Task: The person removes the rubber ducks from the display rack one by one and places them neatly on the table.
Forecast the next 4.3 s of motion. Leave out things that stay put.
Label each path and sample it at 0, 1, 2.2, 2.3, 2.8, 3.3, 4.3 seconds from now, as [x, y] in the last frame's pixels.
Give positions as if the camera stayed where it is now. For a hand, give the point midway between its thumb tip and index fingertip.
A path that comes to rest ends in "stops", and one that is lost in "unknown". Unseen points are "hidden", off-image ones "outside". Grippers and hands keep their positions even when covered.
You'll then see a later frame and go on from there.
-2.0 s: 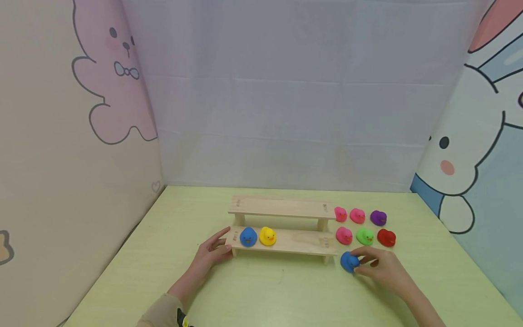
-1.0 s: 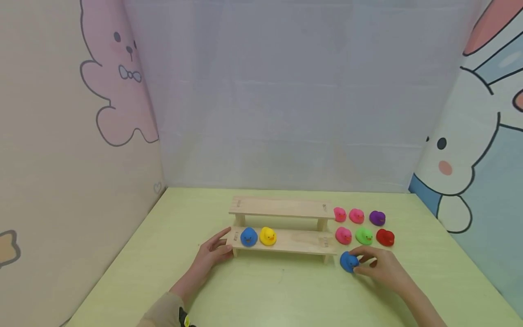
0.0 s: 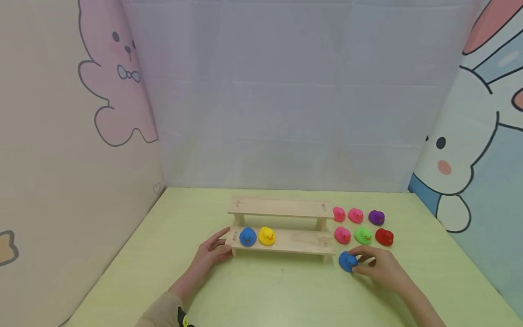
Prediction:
right hand: [348, 262] [347, 258] [304, 229] [298, 228] [272, 232] [266, 235] [267, 236]

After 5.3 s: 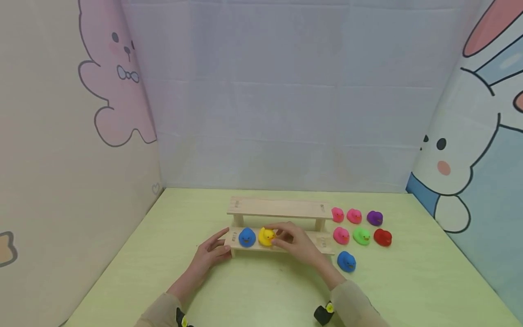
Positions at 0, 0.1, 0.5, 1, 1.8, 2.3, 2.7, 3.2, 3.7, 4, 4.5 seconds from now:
yellow rubber duck: [267, 237] [268, 236] [279, 225] [303, 217] [337, 221] [359, 229] [366, 236] [367, 250] [369, 260] stops
right hand: [267, 235] [268, 234] [281, 225] [305, 217] [340, 223] [361, 230] [369, 237] [369, 249] [370, 258] [372, 262] [371, 263]

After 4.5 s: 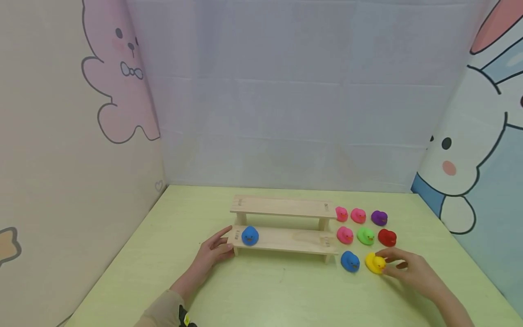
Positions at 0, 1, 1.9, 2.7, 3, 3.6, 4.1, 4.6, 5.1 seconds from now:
right hand: [376, 263] [366, 247] [296, 224] [252, 231] [246, 235] [245, 236] [245, 235] [246, 235] [251, 234]

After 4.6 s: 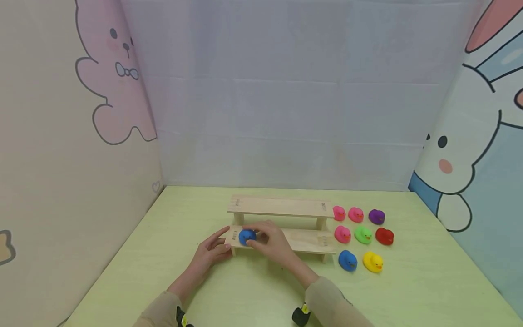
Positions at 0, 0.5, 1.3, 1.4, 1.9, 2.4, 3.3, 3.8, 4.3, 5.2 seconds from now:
blue rubber duck: [247, 237] [252, 236] [283, 234] [287, 234] [309, 233] [334, 231] [375, 233] [391, 243] [397, 256] [398, 262]
right hand: [243, 235] [249, 234] [281, 234] [286, 234] [310, 234] [335, 232] [376, 233] [391, 243] [396, 256] [399, 263]

